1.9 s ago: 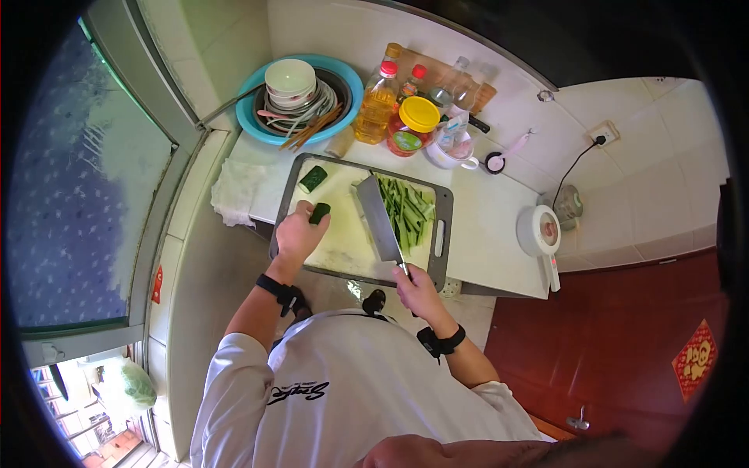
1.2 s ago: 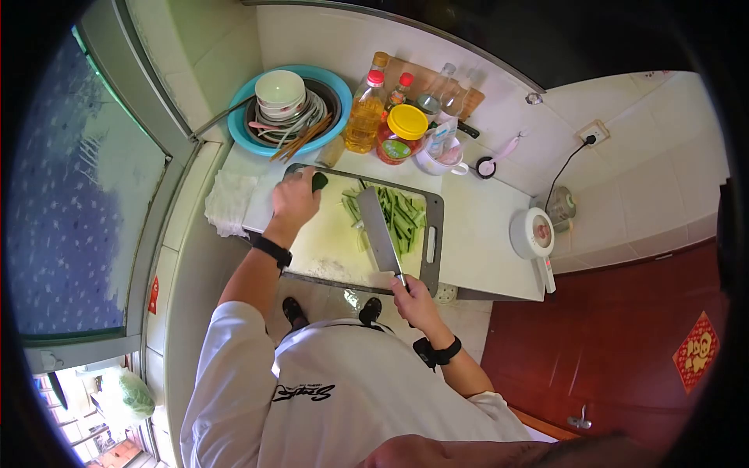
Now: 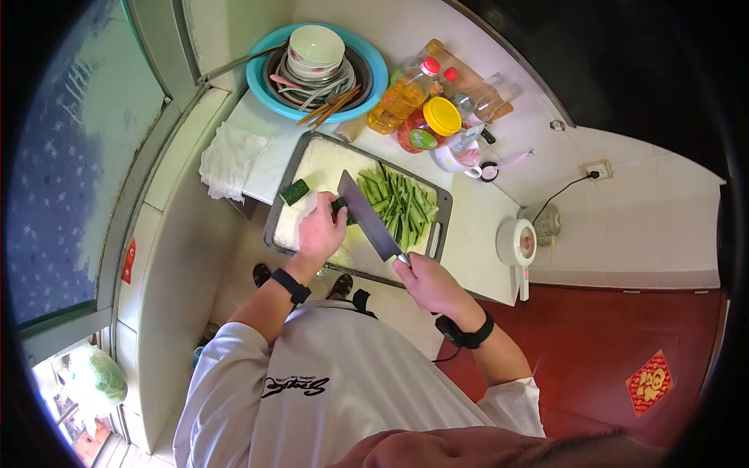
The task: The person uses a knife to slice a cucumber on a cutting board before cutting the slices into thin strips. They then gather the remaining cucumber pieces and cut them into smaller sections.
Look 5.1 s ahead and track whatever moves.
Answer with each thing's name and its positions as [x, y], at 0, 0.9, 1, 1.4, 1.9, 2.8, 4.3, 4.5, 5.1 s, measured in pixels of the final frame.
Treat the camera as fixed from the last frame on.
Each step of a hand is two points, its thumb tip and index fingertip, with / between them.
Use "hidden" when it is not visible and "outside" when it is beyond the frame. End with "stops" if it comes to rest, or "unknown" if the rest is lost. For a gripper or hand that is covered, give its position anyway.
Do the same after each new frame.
kitchen cleaver: [370, 219] [408, 207] [405, 212] [379, 234] [376, 235] [371, 225] [379, 211] [372, 219] [369, 220]
left hand: [343, 210]/[331, 199] [344, 177]/[336, 159] [359, 197]/[346, 179] [345, 213]/[331, 201] [353, 215]/[339, 204] [351, 214]/[337, 202] [348, 211]/[339, 201] stops
right hand: [395, 263]/[406, 272] [409, 255]/[403, 265] [408, 263]/[404, 273] [393, 278]/[396, 283] [390, 281]/[400, 286] [382, 268]/[390, 274] [387, 256]/[390, 264] [385, 264]/[391, 271] [380, 263]/[388, 269]

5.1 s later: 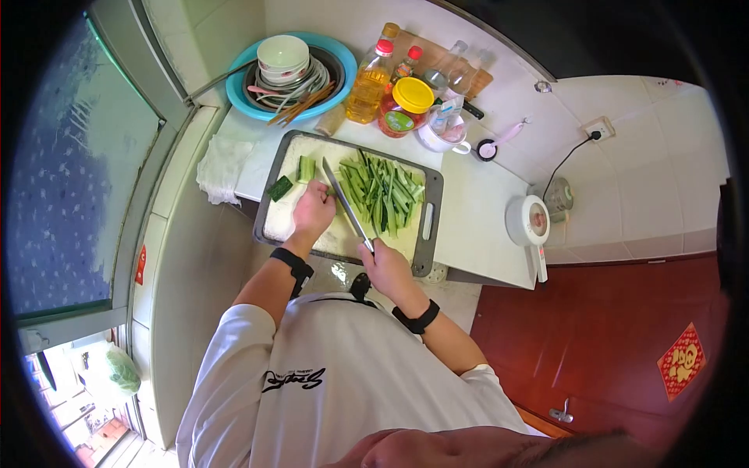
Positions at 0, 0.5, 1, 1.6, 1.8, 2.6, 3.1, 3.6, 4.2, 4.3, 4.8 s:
kitchen cleaver: [346, 204] [344, 186] [347, 206] [341, 191] [349, 208] [353, 212] [352, 204] [348, 187] [361, 209] [361, 208] [355, 206]
pale cucumber half: [305, 168] [305, 168] [305, 168] [305, 168] [305, 168] [305, 168] [305, 168] [305, 168] [308, 166] [312, 172] [329, 198]
left hand: [332, 197]/[322, 191] [331, 198]/[322, 192] [332, 199]/[326, 203] [331, 198]/[325, 202] [331, 197]/[326, 201] [330, 197]/[324, 201] [331, 199]/[324, 206] [329, 199]/[324, 205] [309, 176]/[301, 163] [315, 174]/[305, 163] [335, 200]/[316, 192]
right hand: [361, 245]/[373, 252] [357, 227]/[366, 236] [360, 246]/[372, 254] [356, 236]/[366, 245] [365, 254]/[374, 262] [369, 255]/[375, 269] [369, 248]/[375, 259] [360, 231]/[365, 240] [379, 251]/[384, 262] [378, 251]/[383, 262] [370, 250]/[380, 257]

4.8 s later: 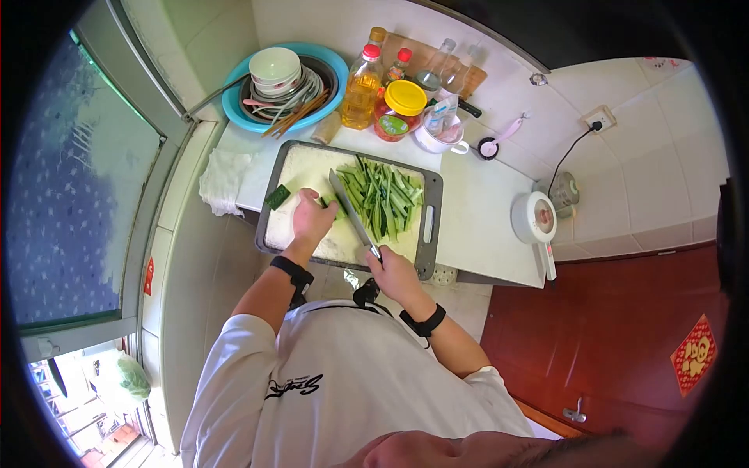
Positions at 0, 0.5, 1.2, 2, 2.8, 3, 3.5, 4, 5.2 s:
kitchen cleaver: [352, 212] [344, 204] [341, 203] [336, 195] [341, 208] [334, 190] [341, 215] [341, 219] [331, 204]
left hand: [334, 207]/[315, 200] [336, 205]/[322, 210] stops
right hand: [369, 256]/[380, 261] [360, 245]/[372, 251] [359, 246]/[371, 253] [354, 240]/[365, 249] [359, 251]/[368, 261] [352, 230]/[362, 239] [359, 256]/[372, 260] [359, 259]/[374, 265] [353, 246]/[364, 254]

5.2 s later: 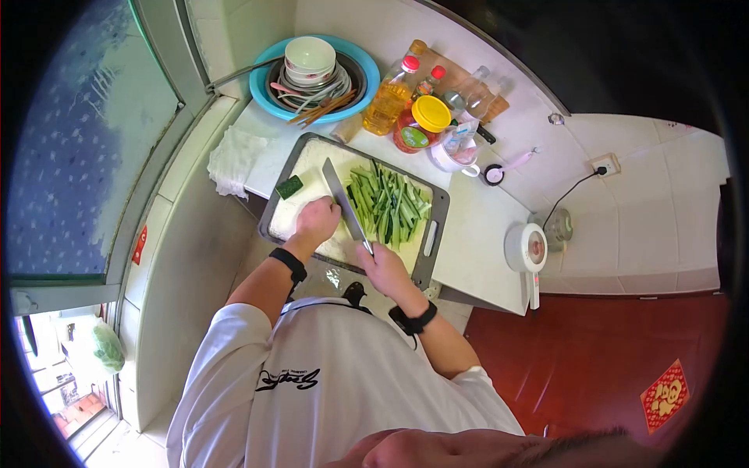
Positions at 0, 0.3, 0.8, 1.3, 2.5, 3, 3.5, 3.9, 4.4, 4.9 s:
kitchen cleaver: [344, 204] [340, 194] [359, 208] [346, 193] [342, 200] [339, 197] [350, 221] [348, 216] [334, 207] [351, 205]
short dark green cucumber piece: [289, 187] [289, 187] [289, 187] [289, 187] [289, 187] [289, 187] [289, 187] [289, 187] [290, 186] [318, 200]
left hand: [336, 206]/[329, 210] [336, 205]/[329, 211] [343, 205]/[333, 212] [332, 209]/[325, 214] [333, 208]/[329, 214] [332, 209]/[328, 215] [332, 208]/[327, 215] [332, 209]/[326, 216] [295, 187]/[287, 177] [321, 204]/[313, 192]
right hand: [360, 248]/[367, 258] [357, 239]/[364, 249] [372, 253]/[379, 262] [360, 235]/[367, 245] [356, 248]/[366, 256] [353, 243]/[363, 253] [367, 266]/[375, 277] [364, 260]/[373, 271] [354, 253]/[362, 262] [365, 251]/[372, 260]

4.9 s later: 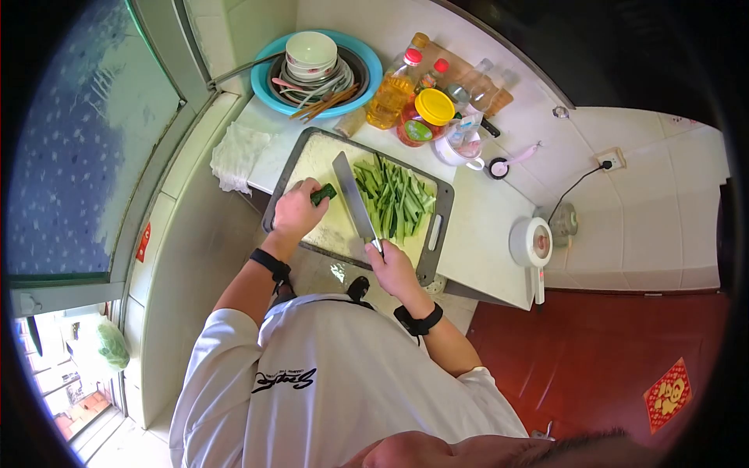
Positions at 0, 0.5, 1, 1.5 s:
kitchen cleaver: [355, 199] [347, 209] [362, 192] [394, 200]
left hand: [324, 199]/[316, 186] [326, 200]/[316, 193] [331, 193]/[322, 177] [356, 201]/[353, 192]
right hand: [368, 246]/[376, 254] [362, 256]/[374, 265] [369, 241]/[372, 250] [395, 249]/[392, 262]

